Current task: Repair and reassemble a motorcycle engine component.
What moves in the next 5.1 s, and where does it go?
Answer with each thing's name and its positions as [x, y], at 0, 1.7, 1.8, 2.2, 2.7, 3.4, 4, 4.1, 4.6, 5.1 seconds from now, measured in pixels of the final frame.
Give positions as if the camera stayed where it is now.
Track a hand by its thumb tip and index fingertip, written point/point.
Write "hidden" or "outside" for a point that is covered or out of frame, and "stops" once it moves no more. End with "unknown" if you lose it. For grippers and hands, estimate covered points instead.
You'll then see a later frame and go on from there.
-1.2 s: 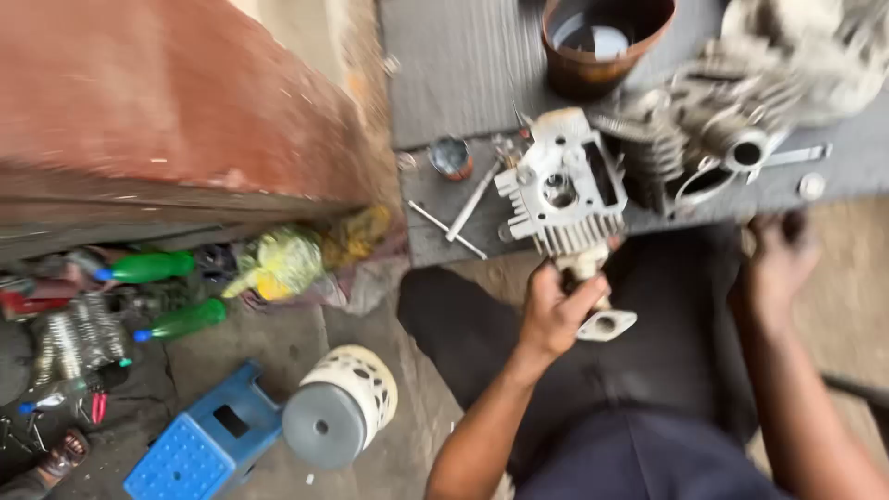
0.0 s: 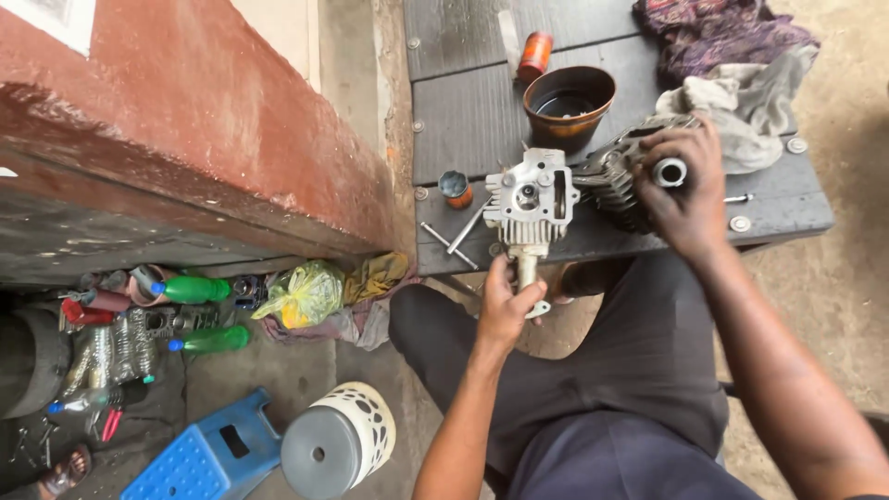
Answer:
large dark finned cylinder head: [632, 169] [653, 168] [647, 170] [649, 168] [618, 181] [620, 181] [621, 180] [621, 177] [640, 118] hidden
orange-brown oil pot: [568, 106] [568, 106] [568, 106] [568, 106] [568, 106] [574, 113] [455, 118] [453, 115] [440, 140] [440, 140]
right hand: [637, 173]/[652, 169] [671, 165]/[683, 149] [665, 166]/[677, 152] [664, 165]/[677, 153] [638, 178]/[646, 168] [640, 180]/[650, 169] [633, 178]/[647, 166] [630, 165]/[650, 160] [690, 79]/[697, 72] unknown

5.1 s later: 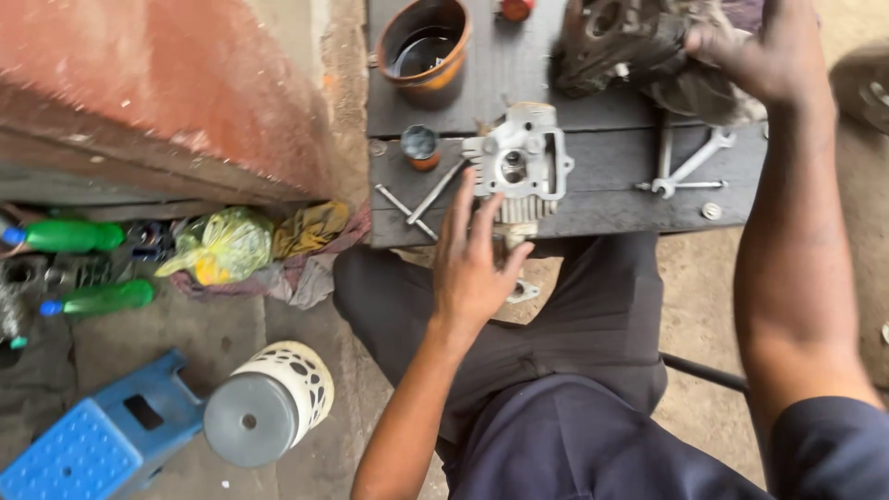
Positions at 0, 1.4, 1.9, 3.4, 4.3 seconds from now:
bright silver cylinder head with flanged pipe: [518, 167] [505, 162] [510, 159] [505, 167] [490, 166]
grey-white rag: [711, 92] [612, 132] [520, 172] [547, 178] [533, 156]
left hand: [531, 249]/[499, 193] [521, 245]/[465, 186] [525, 249]/[469, 187] [529, 257]/[472, 193] [520, 249]/[474, 185]

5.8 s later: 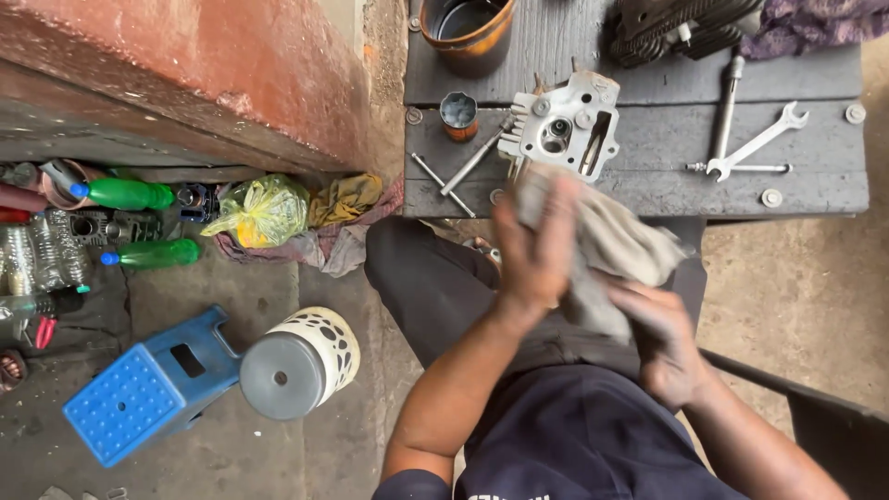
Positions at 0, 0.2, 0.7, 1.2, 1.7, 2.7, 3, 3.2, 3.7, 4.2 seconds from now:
bright silver cylinder head with flanged pipe: [561, 133] [561, 133] [561, 133] [561, 133] [561, 133] [561, 133] [561, 133] [543, 129] [637, 146] [803, 45]
grey-white rag: [604, 247] [623, 252] [685, 231] [661, 292] [813, 213] [712, 223] [865, 150] outside [754, 150] [632, 169]
left hand: [567, 194]/[585, 203] [609, 257]/[629, 228] [661, 342]/[673, 307] [649, 286]/[731, 189] [700, 379]/[679, 201] [742, 338]/[684, 184] [592, 217]/[562, 171] [534, 215]/[507, 203] [599, 232]/[587, 229] [761, 164]/[748, 182]
right hand: [658, 374]/[606, 277] [683, 341]/[623, 205] [632, 257]/[696, 175] [616, 190]/[644, 142] [639, 176]/[649, 154] [831, 169]/[887, 112] [878, 133]/outside outside [686, 176]/[721, 110] [626, 184]/[622, 150]

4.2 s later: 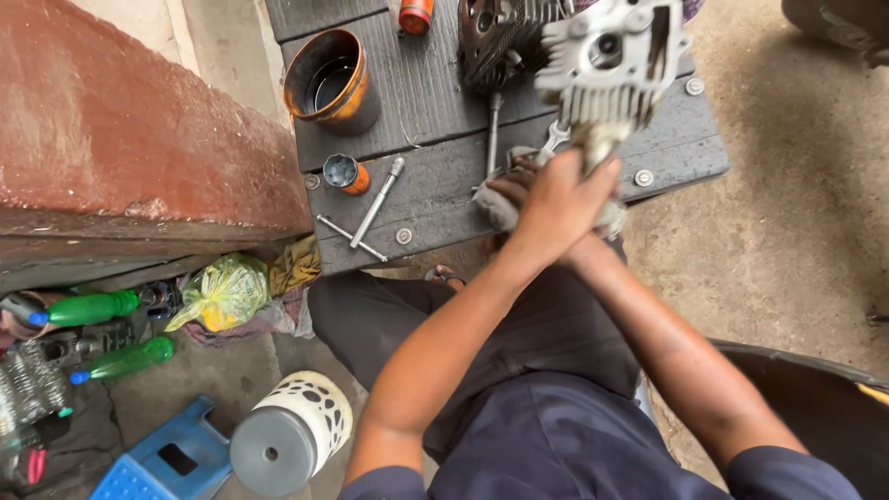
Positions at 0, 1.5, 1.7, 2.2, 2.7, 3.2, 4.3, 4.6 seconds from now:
large dark finned cylinder head: [503, 39] [503, 39] [503, 39] [486, 85] [466, 192] [448, 197] [456, 199] [464, 191]
grey-white rag: [508, 194] [622, 128] stops
open-ended steel spanner: [550, 144] [532, 172] [542, 156] [483, 210] stops
T-handle socket wrench: [493, 136] [510, 156] [545, 136] [529, 120] stops
left hand: [612, 164]/[613, 179] [547, 208]/[553, 179] [562, 194]/[576, 167] [482, 228]/[471, 209] [434, 230]/[420, 225] [433, 232]/[431, 225] [442, 236]/[432, 234] [466, 243]/[444, 270]
right hand: [527, 201]/[516, 172] [628, 47]/outside outside [530, 31]/[537, 22] [536, 129]/[535, 119] [487, 194]/[488, 173] [590, 141]/[582, 120] [511, 151]/[514, 126]

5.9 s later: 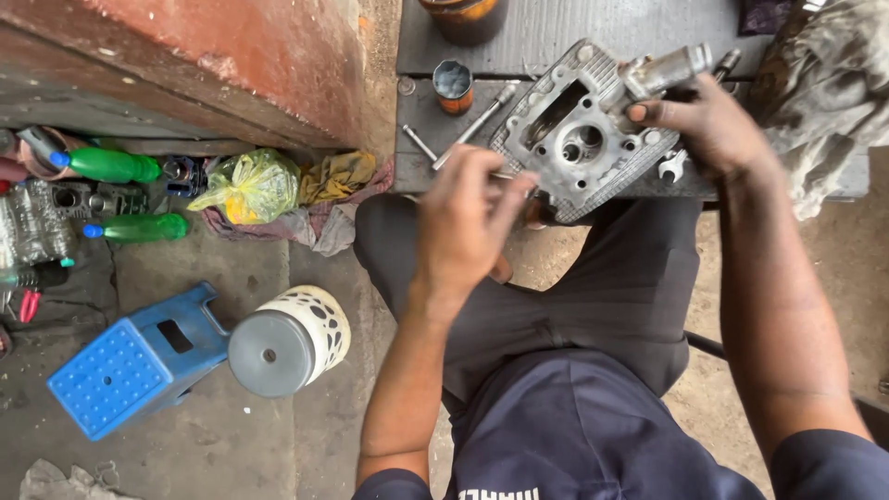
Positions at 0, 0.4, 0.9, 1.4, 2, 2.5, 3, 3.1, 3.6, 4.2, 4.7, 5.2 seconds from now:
large dark finned cylinder head: [581, 132] [594, 118] [598, 119] [595, 121] [596, 122] [590, 121] [591, 123] [594, 122] [595, 122] [601, 117] [597, 117] [593, 112]
engine valve: [506, 176] [579, 139] [579, 129] hidden hidden hidden [570, 134] [572, 131] [580, 142] [588, 137] [505, 177] [560, 168]
left hand: [516, 174]/[499, 169] [572, 153]/[559, 123] [580, 130]/[572, 124] [587, 141]/[583, 135] [600, 157]/[584, 154] [566, 174]/[553, 166] [581, 147]/[565, 149] [579, 140]/[565, 144] [596, 163]/[581, 154] [607, 149]/[590, 148] [477, 183]/[469, 188] [526, 172]/[522, 172]
right hand: [642, 110]/[637, 83] [636, 88]/[633, 77] [639, 85]/[637, 77] [636, 86]/[638, 81] [635, 88]/[631, 83] [634, 90]/[630, 89] [637, 88]/[636, 85] [636, 90]/[634, 85] [641, 88]/[643, 77] [644, 86]/[643, 83] [654, 82]/[657, 82] [670, 121]/[705, 92]

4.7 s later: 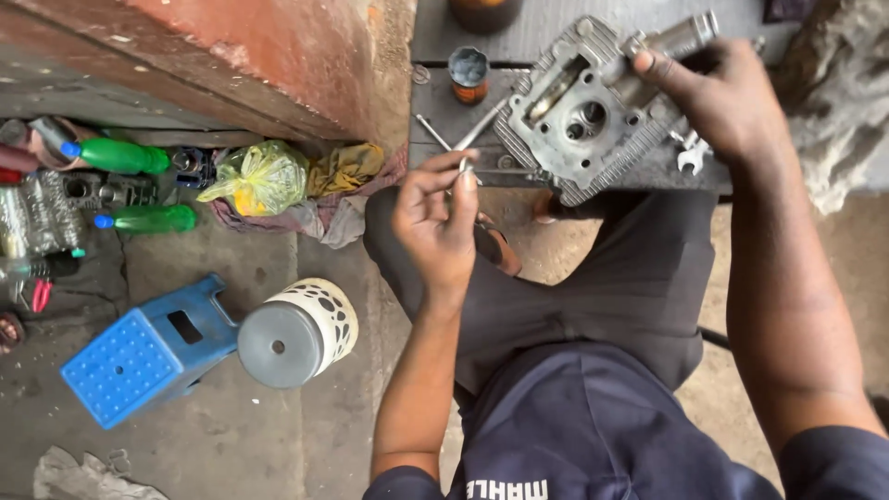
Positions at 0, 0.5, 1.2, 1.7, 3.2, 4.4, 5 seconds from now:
engine valve: [493, 169] [546, 162] [655, 201] [678, 225] [641, 232] [647, 178] [653, 187]
small orange tin of grinding paste: [468, 74] [468, 74] [468, 74] [460, 97] [451, 101] [472, 70] [472, 70]
left hand: [468, 179]/[460, 184] [517, 168]/[512, 168] [464, 127]/[450, 119] [475, 118]/[458, 95] [471, 120]/[447, 117] [570, 270]/[592, 187] [583, 263]/[614, 178]
right hand: [638, 75]/[642, 75] [655, 111]/[688, 81] [680, 192]/[692, 186] [703, 217]/[711, 205] [654, 231]/[658, 212] [699, 183]/[720, 154] [696, 209]/[731, 188]

